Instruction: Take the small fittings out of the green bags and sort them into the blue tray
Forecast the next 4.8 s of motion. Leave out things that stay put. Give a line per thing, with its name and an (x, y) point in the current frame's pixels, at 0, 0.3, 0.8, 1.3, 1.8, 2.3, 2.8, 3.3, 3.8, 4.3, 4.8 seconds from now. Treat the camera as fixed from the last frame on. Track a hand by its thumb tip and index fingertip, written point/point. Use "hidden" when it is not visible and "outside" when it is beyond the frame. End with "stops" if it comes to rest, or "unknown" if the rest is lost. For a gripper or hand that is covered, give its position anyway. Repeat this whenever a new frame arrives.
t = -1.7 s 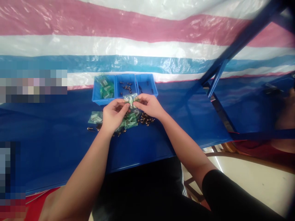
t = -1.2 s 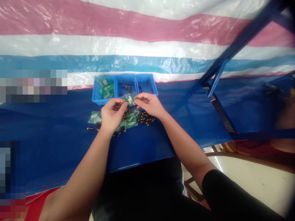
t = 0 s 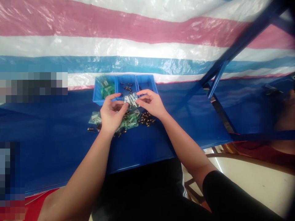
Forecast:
small green plastic bag: (132, 101) (131, 101) (133, 101) (120, 94) (109, 90) hidden hidden hidden hidden hidden hidden
small black fitting: hidden hidden hidden hidden hidden hidden (141, 108) (135, 103) (134, 106) stops
left hand: (129, 105)/(121, 96) (127, 104)/(124, 101) (128, 104)/(126, 102) (118, 98)/(113, 97) (112, 98)/(111, 98) (114, 100)/(115, 99) (115, 101)/(117, 100) (129, 105)/(129, 102) (134, 109)/(132, 109) (130, 107)/(128, 106) (130, 109)/(129, 107)
right hand: (136, 102)/(137, 96) (135, 102)/(136, 97) (136, 100)/(136, 95) (138, 95)/(137, 94) (137, 105)/(137, 105) (143, 111)/(140, 110) (147, 110)/(139, 110) (138, 107)/(135, 101) (137, 107)/(134, 100) (135, 107)/(134, 103) (134, 107)/(134, 104)

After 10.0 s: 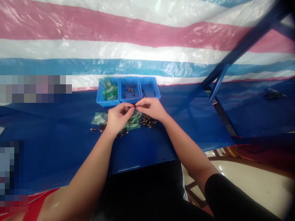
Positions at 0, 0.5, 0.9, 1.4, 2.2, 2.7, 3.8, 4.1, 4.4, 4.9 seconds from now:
small black fitting: hidden hidden hidden hidden hidden hidden (146, 106) (146, 108) (140, 107) (137, 110)
right hand: (136, 109)/(136, 106) (136, 109)/(136, 106) (136, 108)/(137, 107) (134, 109)/(136, 109) (136, 107)/(135, 106) (139, 103)/(139, 101) (148, 107)/(146, 108) (148, 109)/(146, 109) (142, 109)/(140, 108) (141, 109)/(138, 109)

